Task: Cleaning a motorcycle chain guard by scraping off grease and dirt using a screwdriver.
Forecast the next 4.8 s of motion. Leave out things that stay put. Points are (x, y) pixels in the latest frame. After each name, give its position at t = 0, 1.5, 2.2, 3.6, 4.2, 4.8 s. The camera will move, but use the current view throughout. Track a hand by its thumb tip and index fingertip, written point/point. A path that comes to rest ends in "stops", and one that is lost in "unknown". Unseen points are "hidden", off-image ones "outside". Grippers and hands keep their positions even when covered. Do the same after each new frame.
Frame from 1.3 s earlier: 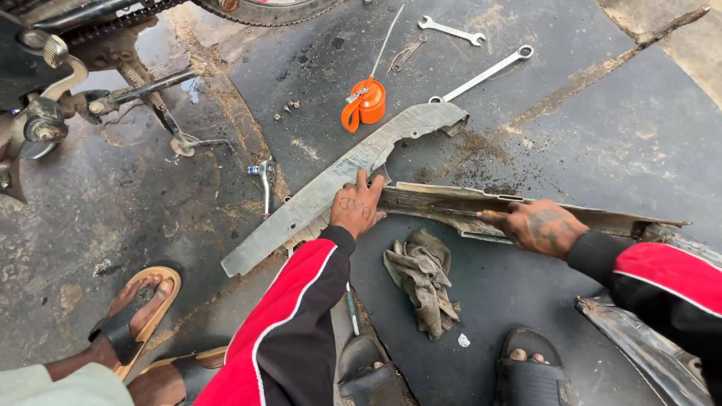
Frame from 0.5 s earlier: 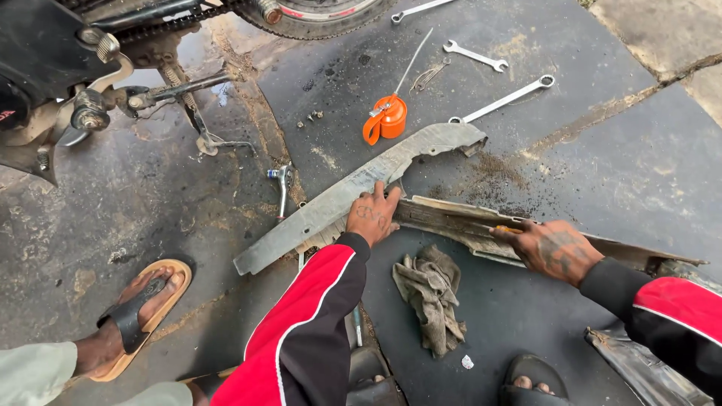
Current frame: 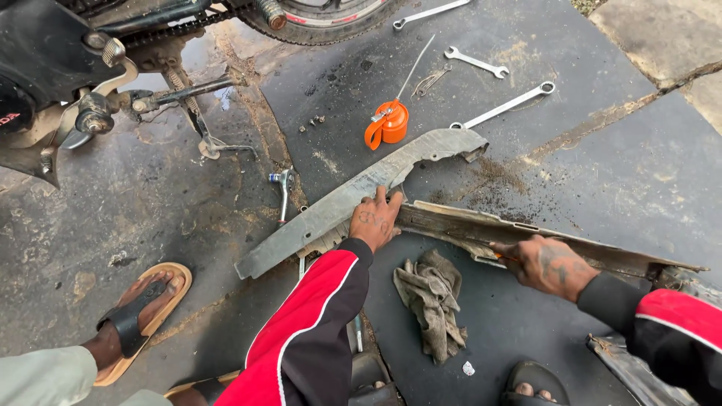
dirty channel-shaped chain guard: (532, 237) (533, 235) (530, 229) (522, 236) (519, 230) (510, 224)
orange-handled screwdriver: (495, 251) (499, 249) (507, 235) (551, 244) (580, 241) (642, 251)
left hand: (394, 227)/(389, 202) (399, 228)/(391, 200) (429, 218)/(444, 192) (423, 210)/(443, 193) (419, 211)/(445, 192) (426, 213)/(444, 189)
right hand: (505, 260)/(501, 255) (503, 252)/(491, 238) (529, 253)/(509, 234) (581, 263)/(544, 236) (608, 259)/(571, 233) (656, 266)/(640, 243)

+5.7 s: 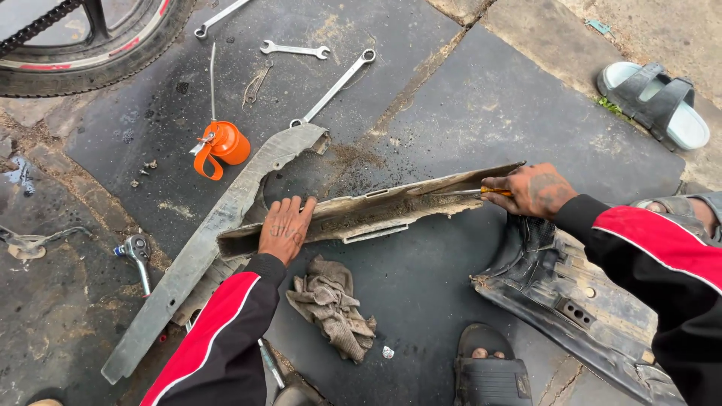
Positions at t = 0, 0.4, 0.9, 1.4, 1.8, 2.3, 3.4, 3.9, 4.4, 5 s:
orange-handled screwdriver: (483, 191) (479, 194) (488, 191) (519, 190) (528, 178) (561, 169) (515, 197) (514, 198) (527, 195) (504, 205)
right hand: (486, 200)/(486, 184) (476, 198)/(485, 191) (490, 199)/(489, 185) (515, 201)/(520, 187) (534, 190)/(540, 175) (560, 178)/(567, 167) (520, 204)/(528, 193) (519, 206)/(530, 193) (526, 205)/(536, 193) (508, 215)/(517, 203)

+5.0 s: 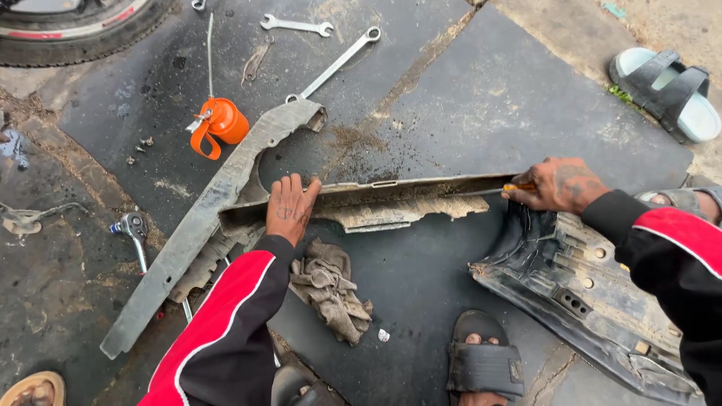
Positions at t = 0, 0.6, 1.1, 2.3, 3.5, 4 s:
orange-handled screwdriver: (505, 188) (502, 193) (509, 193) (509, 199) (483, 198) (487, 199)
right hand: (508, 198)/(518, 186) (508, 196)/(516, 188) (515, 196)/(517, 193) (511, 206)/(516, 195) (487, 202)/(486, 192) (489, 206)/(485, 191)

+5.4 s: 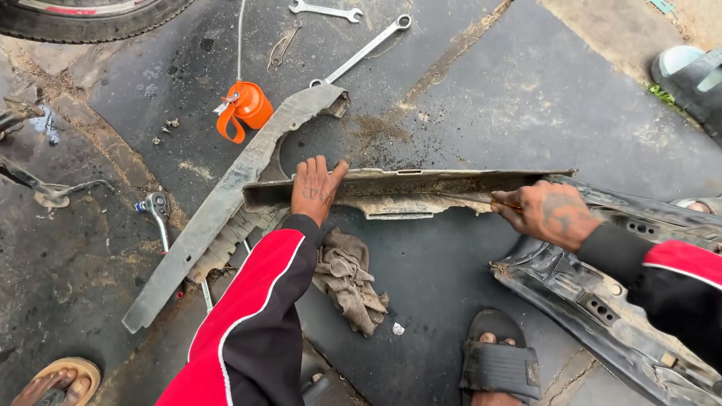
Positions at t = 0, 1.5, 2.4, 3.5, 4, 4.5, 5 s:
dirty channel-shaped chain guard: (404, 191) (403, 188) (402, 184) (409, 173) (410, 177) (412, 179) (413, 173)
orange-handled screwdriver: (496, 203) (463, 177) (447, 167) (481, 156) (482, 171) (483, 173) (492, 173)
right hand: (499, 211)/(494, 195) (478, 188)/(481, 178) (463, 158)/(471, 153) (484, 164)/(491, 147) (487, 178)/(493, 172) (488, 181)/(491, 173) (493, 180)/(502, 162)

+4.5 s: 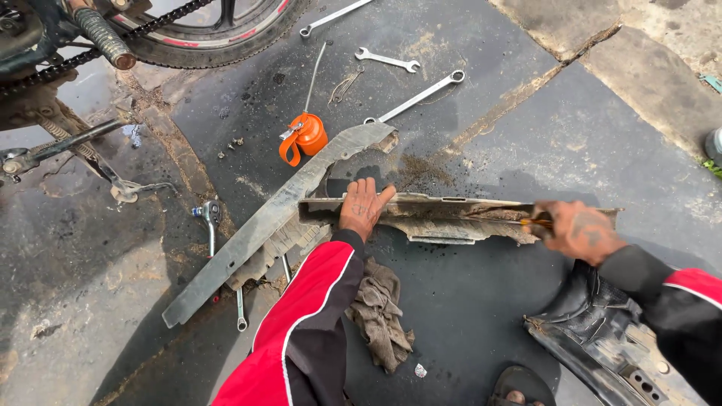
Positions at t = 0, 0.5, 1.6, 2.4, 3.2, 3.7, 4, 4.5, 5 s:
orange-handled screwdriver: (525, 222) (535, 224) (486, 218) (463, 221) (479, 221) (451, 223) (467, 214) (451, 221) (431, 224)
left hand: (367, 197)/(387, 183) (367, 194)/(389, 181) (366, 195)/(387, 182) (363, 198)/(384, 184) (370, 201)/(391, 182) (368, 200)/(386, 184) (367, 202)/(389, 183) (363, 215)/(391, 180) (371, 203)/(392, 181)
right hand: (530, 231)/(533, 224) (535, 231)/(546, 215) (495, 224)/(498, 212) (470, 231)/(477, 216) (475, 223)/(483, 209) (453, 232)/(464, 223) (461, 220)/(469, 212) (465, 230)/(456, 207) (438, 237)/(427, 216)

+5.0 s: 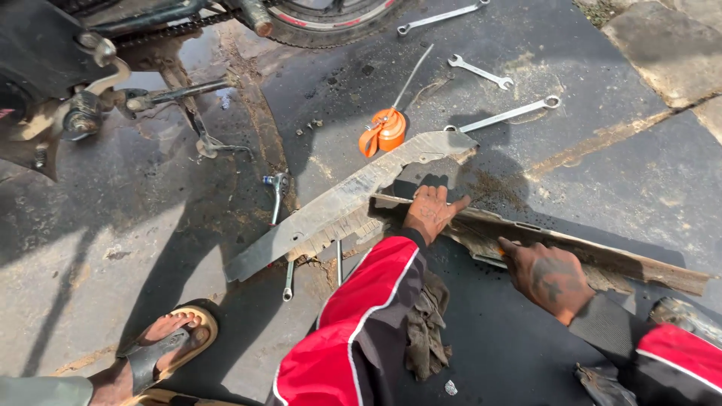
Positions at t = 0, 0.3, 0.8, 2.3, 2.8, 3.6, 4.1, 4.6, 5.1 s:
dirty channel-shaped chain guard: (517, 241) (525, 245) (521, 238) (531, 237) (526, 237) (527, 237) (509, 225) (526, 199) (537, 62)
orange-handled screwdriver: (505, 247) (506, 250) (519, 256) (503, 244) (517, 234) (530, 242) (622, 252) (640, 249) (606, 274)
left hand: (442, 210)/(468, 193) (444, 210)/(471, 193) (440, 206)/(470, 188) (437, 200)/(463, 189) (441, 199)/(464, 189) (440, 201)/(466, 184) (439, 196)/(454, 184) (460, 151)/(483, 140) (464, 70)/(489, 64)
right hand: (510, 261)/(502, 237) (517, 261)/(510, 235) (530, 272)/(520, 237) (512, 250)/(505, 230) (512, 242)/(511, 231) (537, 250)/(538, 237) (646, 259)/(666, 264) (652, 262)/(668, 254) (620, 287)/(635, 278)

